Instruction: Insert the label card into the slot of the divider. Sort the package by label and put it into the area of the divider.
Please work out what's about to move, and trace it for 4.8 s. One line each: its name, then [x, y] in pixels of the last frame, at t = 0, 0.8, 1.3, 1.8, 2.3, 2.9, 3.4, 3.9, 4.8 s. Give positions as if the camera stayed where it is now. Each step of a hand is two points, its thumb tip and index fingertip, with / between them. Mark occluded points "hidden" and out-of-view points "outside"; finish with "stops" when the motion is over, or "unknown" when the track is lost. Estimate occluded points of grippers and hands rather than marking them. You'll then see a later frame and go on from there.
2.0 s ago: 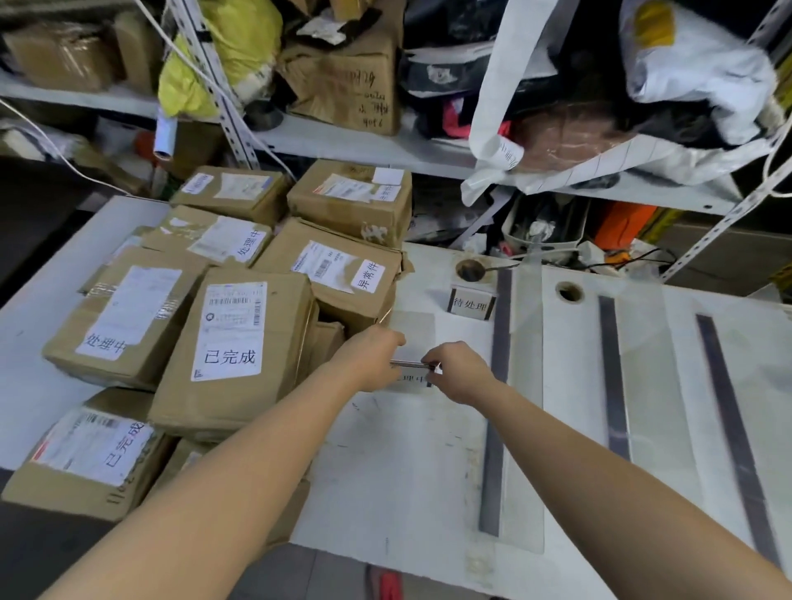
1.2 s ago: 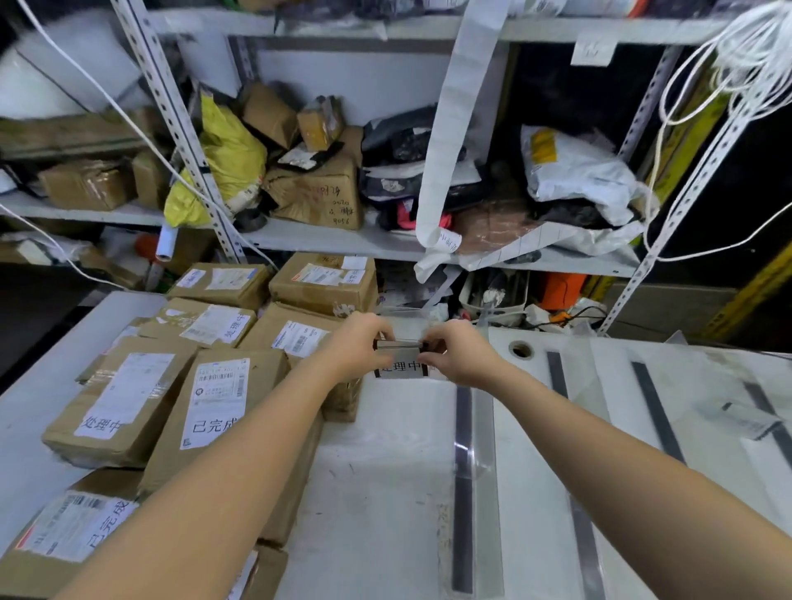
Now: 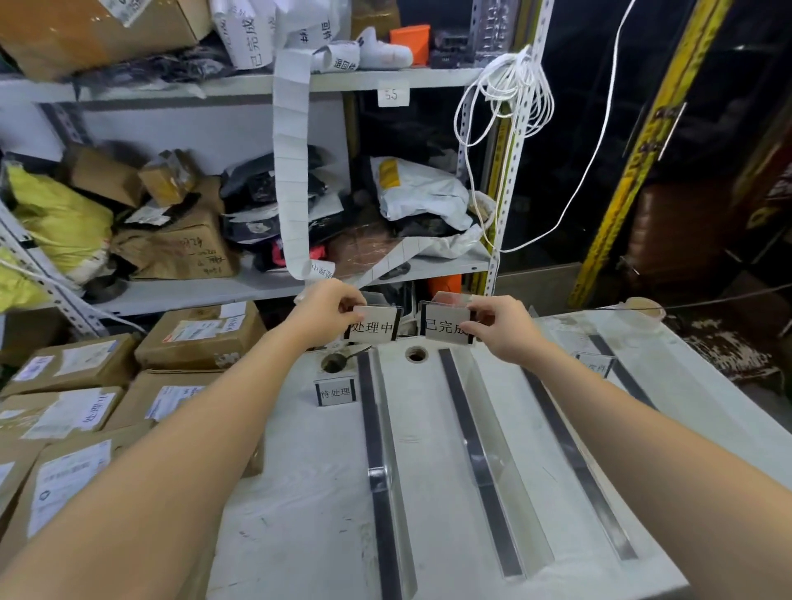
label card marked 处理中: [372, 325] [456, 354] [442, 363] [432, 370] [429, 374] stops
label card marked 已完成: [447, 323] [522, 337] [518, 349] [508, 350] [505, 356] [490, 360] stops
left hand: [364, 317]/[365, 313] [439, 348]/[439, 347] [427, 359]/[426, 357] [414, 365]/[418, 366] [424, 367]/[418, 361] [410, 368]/[420, 368] [417, 367]/[422, 366] [414, 343]/[408, 328] [224, 380]/[202, 359]
right hand: [465, 322]/[462, 316] [536, 339]/[537, 339] [534, 348]/[532, 345] [524, 349]/[523, 347] [520, 352]/[519, 353] [504, 357]/[503, 358] [504, 359]/[502, 360] [486, 333]/[488, 322] [314, 364]/[314, 336]

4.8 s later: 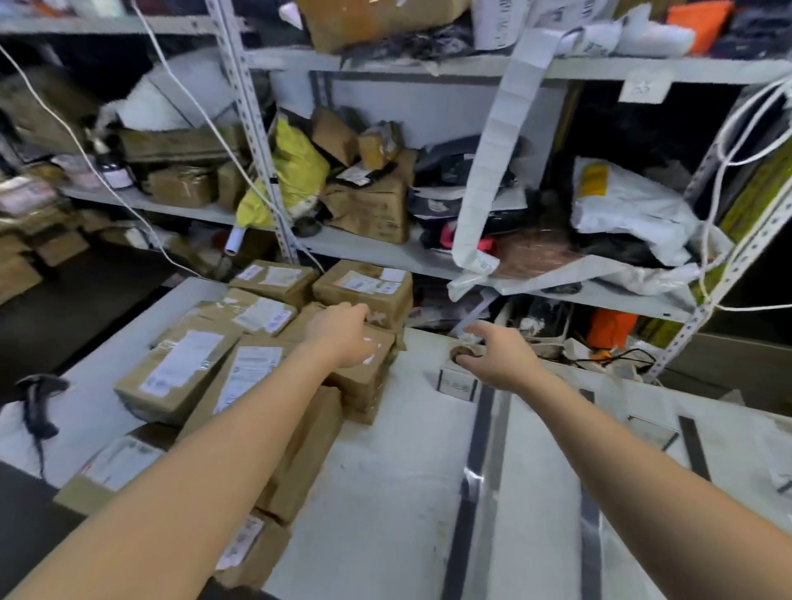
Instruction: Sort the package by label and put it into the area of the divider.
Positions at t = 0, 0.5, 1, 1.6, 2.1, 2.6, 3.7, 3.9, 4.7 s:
long cardboard box labeled 已完成: [257, 384] [257, 384] [259, 399] [323, 378] [563, 403] [783, 479] [713, 524] [705, 529] [696, 541]
left hand: [371, 338]/[359, 312] [254, 366]/[242, 345] [254, 382]/[230, 379] [336, 354]/[302, 336] [586, 391]/[533, 343] [791, 475]/[734, 416] [694, 531]/[670, 483] [686, 536]/[655, 487] [613, 410]/[574, 366]
right hand: [450, 356]/[458, 328] [285, 375]/[297, 359] [267, 406]/[291, 363] [354, 388]/[383, 337] [613, 427]/[643, 363] outside [747, 544]/[755, 507] [738, 551]/[743, 517] [684, 441]/[685, 395]

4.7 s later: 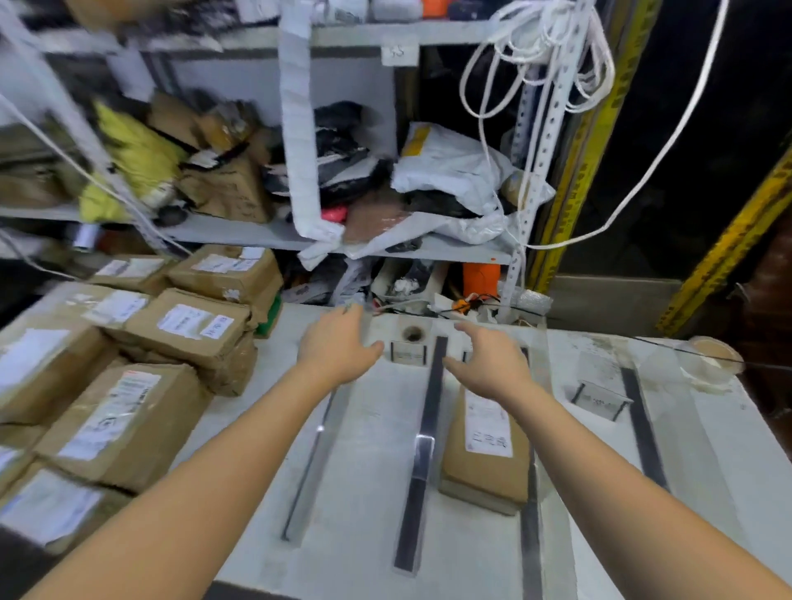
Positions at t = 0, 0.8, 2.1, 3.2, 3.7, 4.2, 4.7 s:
large taped cardboard box labeled 处理中: [43, 365] [43, 365] [54, 368] [209, 346] [355, 358] [392, 379] [394, 388]
left hand: [383, 340]/[362, 308] [90, 343]/[78, 315] [3, 364]/[1, 341] [152, 339]/[157, 310] [315, 351]/[321, 325] [363, 373]/[362, 353] [371, 394]/[368, 372]
right hand: [444, 357]/[455, 320] [173, 342]/[196, 305] [4, 380]/[24, 354] [187, 368]/[233, 334] [347, 365]/[395, 342] [397, 382]/[427, 361] [400, 398]/[429, 374]

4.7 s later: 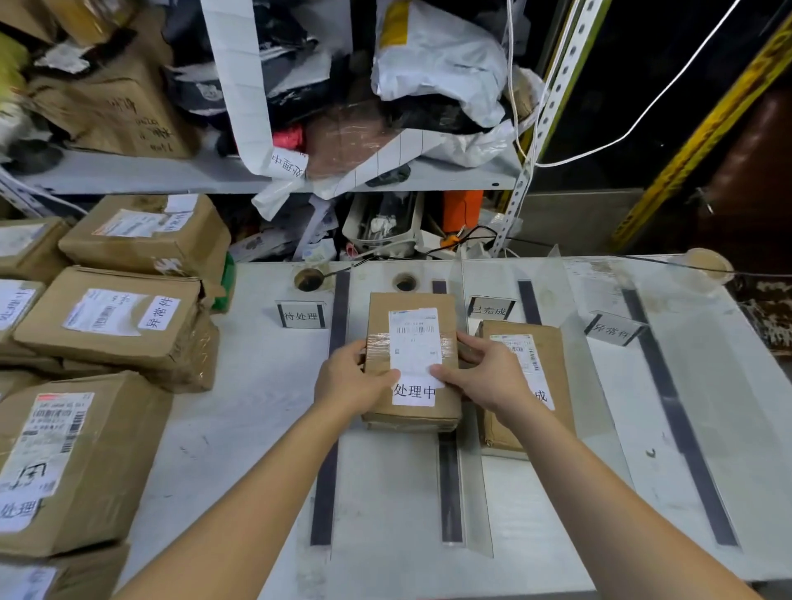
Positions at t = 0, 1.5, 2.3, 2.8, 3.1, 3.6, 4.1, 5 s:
large taped cardboard box labeled 处理中: [413, 356] [406, 375] stops
flat worn cardboard box labeled 异常件: [114, 319] [114, 319] [111, 314] [124, 312] [195, 322] [478, 361] [768, 403] [691, 382]
left hand: [397, 373]/[384, 345] [39, 317]/[23, 286] [76, 313]/[61, 278] [87, 300]/[67, 271] [156, 308]/[129, 284] [439, 315]/[408, 267] [702, 345]/[692, 293] [645, 348]/[647, 314]
right hand: [432, 372]/[454, 335] [176, 321]/[184, 271] [139, 331]/[193, 292] [167, 333]/[216, 292] [245, 350]/[281, 305] [534, 409]/[584, 357] [784, 460]/outside [692, 437]/[749, 446]

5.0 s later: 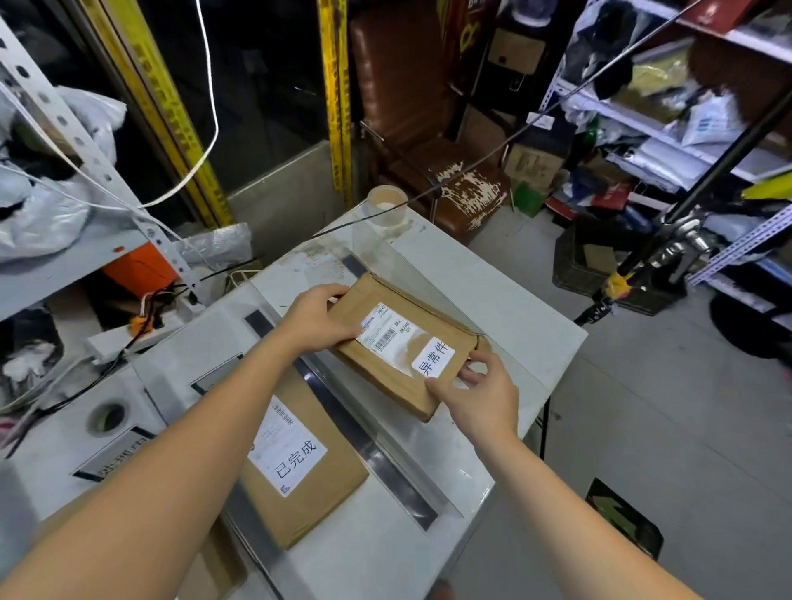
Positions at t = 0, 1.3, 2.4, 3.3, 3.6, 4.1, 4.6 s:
flat worn cardboard box labeled 异常件: [402, 343] [396, 382] stops
left hand: [363, 329]/[352, 292] [246, 367]/[210, 323] unknown
right hand: [429, 386]/[464, 360] [347, 404]/[348, 337] unknown

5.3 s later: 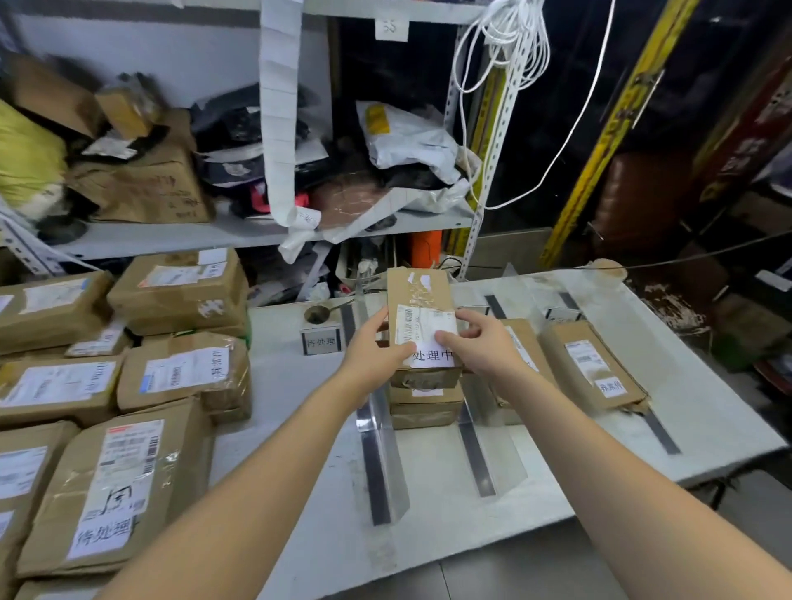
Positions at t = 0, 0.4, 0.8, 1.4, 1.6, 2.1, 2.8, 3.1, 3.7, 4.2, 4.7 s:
narrow box with torn stickers labeled 处理中: [423, 324] [431, 343] stops
small taped box labeled 已完成: outside outside outside outside outside outside outside outside outside [150, 297] [387, 271]
left hand: [412, 346]/[398, 303] [424, 367]/[411, 330] [423, 371]/[407, 335] [260, 348]/[216, 303] [153, 368]/[109, 326] outside outside outside outside [125, 309]/[109, 296] [396, 270]/[375, 260]
right hand: [437, 334]/[445, 312] [443, 361]/[450, 339] [448, 361]/[454, 335] [321, 339]/[320, 306] [246, 353]/[245, 319] outside/[0, 372] outside outside outside [139, 316]/[148, 277] [406, 278]/[413, 245]

